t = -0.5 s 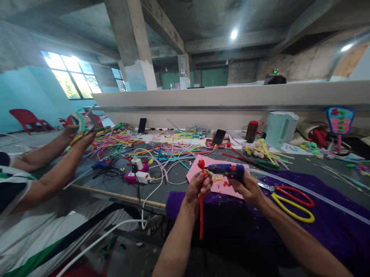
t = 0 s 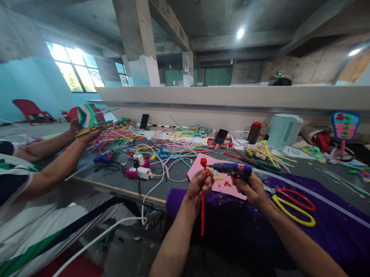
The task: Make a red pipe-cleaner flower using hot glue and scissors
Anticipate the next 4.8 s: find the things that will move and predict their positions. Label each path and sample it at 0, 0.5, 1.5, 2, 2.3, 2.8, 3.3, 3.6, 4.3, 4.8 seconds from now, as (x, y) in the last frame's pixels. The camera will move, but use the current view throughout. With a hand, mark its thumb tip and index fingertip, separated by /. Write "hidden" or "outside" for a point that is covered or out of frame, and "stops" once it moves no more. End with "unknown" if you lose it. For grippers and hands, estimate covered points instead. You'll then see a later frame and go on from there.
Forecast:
red pipe-cleaner flower: (203, 191) (203, 190) (203, 191) (204, 191) (203, 191) (205, 190) (205, 190) (207, 188) (211, 190) (213, 189)
blue hot glue gun: (236, 169) (236, 169) (236, 169) (235, 169) (235, 170) (241, 151) (234, 159) (229, 164) stops
left hand: (206, 173)/(208, 175) (207, 173)/(209, 176) (207, 173)/(208, 176) (208, 173)/(208, 176) (207, 173)/(208, 176) (208, 171)/(208, 177) (209, 172)/(209, 177) (212, 171)/(214, 175) (218, 173)/(219, 175) (215, 171)/(218, 174)

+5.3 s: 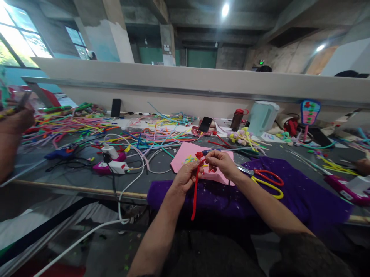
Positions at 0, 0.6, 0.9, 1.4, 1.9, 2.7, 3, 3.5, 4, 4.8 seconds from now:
red pipe-cleaner flower: (197, 179) (195, 182) (195, 183) (195, 185) (194, 186) (192, 188) (192, 187) (195, 181) (200, 176) (200, 178)
left hand: (200, 162)/(203, 164) (201, 163)/(203, 166) (201, 164)/(205, 168) (206, 170)/(209, 177) (207, 171)/(210, 178) (207, 171)/(210, 177) (207, 171)/(210, 177) (200, 162)/(205, 166) (202, 162)/(204, 165) (204, 164)/(205, 170)
right hand: (207, 159)/(207, 160) (206, 164)/(205, 164) (214, 160)/(212, 159) (217, 163)/(214, 163) (216, 165)/(213, 168) (215, 167)/(211, 168) (214, 167)/(210, 169) (221, 155)/(220, 154) (209, 159)/(208, 161) (207, 163)/(205, 162)

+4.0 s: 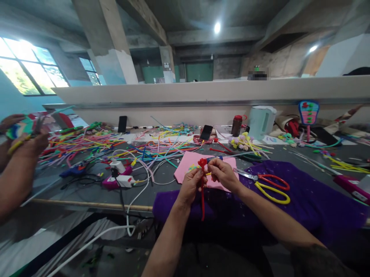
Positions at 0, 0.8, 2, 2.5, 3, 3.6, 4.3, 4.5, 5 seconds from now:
left hand: (203, 171)/(206, 173) (206, 173)/(207, 178) (208, 174)/(208, 179) (205, 172)/(206, 174) (205, 173)/(206, 176) (196, 168)/(199, 172) (199, 170)/(200, 171) stops

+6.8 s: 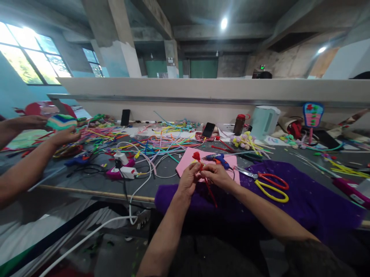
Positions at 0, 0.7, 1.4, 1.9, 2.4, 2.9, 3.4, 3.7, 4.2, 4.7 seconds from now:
red pipe-cleaner flower: (205, 177) (208, 179) (200, 178) (198, 179) (199, 181) (201, 182) (204, 184) stops
left hand: (201, 165)/(202, 165) (202, 166)/(203, 165) (198, 163)/(198, 163) (199, 163)/(200, 163) (202, 165)/(203, 165) (205, 166)/(206, 167) (207, 168)/(208, 169) (209, 169)/(209, 172) (210, 170)/(212, 172) (208, 167)/(208, 170)
right hand: (203, 173)/(203, 176) (205, 172)/(206, 178) (225, 156)/(221, 154) (224, 160)/(224, 163) (217, 174)/(219, 173) (216, 168)/(214, 167) (211, 168)/(211, 167) (210, 169)/(210, 168) (212, 166)/(214, 171) (214, 163)/(211, 167)

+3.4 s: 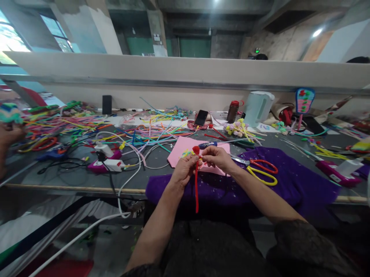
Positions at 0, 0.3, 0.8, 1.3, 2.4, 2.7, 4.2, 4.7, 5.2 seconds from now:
blue hot glue gun: (209, 145) (209, 145) (209, 145) (209, 145) (209, 145) (209, 145) (210, 143) (211, 136) (214, 135)
right hand: (203, 158)/(203, 156) (202, 158)/(202, 157) (204, 155)/(206, 161) (206, 152)/(203, 156) (220, 142)/(223, 147) (219, 145)/(220, 148) (217, 149)/(216, 149) (219, 141)/(218, 141) (216, 142)/(214, 143)

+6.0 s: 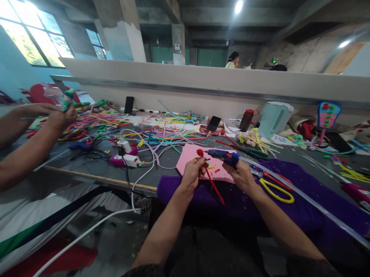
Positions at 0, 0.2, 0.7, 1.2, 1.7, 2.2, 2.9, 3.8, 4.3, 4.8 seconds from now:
red pipe-cleaner flower: (209, 175) (209, 174) (209, 174) (209, 175) (208, 175) (207, 176) (203, 176) (203, 176) (203, 176) (202, 180)
right hand: (225, 165)/(224, 161) (225, 166)/(224, 164) (224, 167)/(223, 163) (223, 167)/(223, 164) (224, 168)/(224, 166) (224, 170)/(223, 166) (225, 169)/(224, 166) (226, 169)/(225, 167) (225, 169)/(225, 167) (227, 153)/(228, 159)

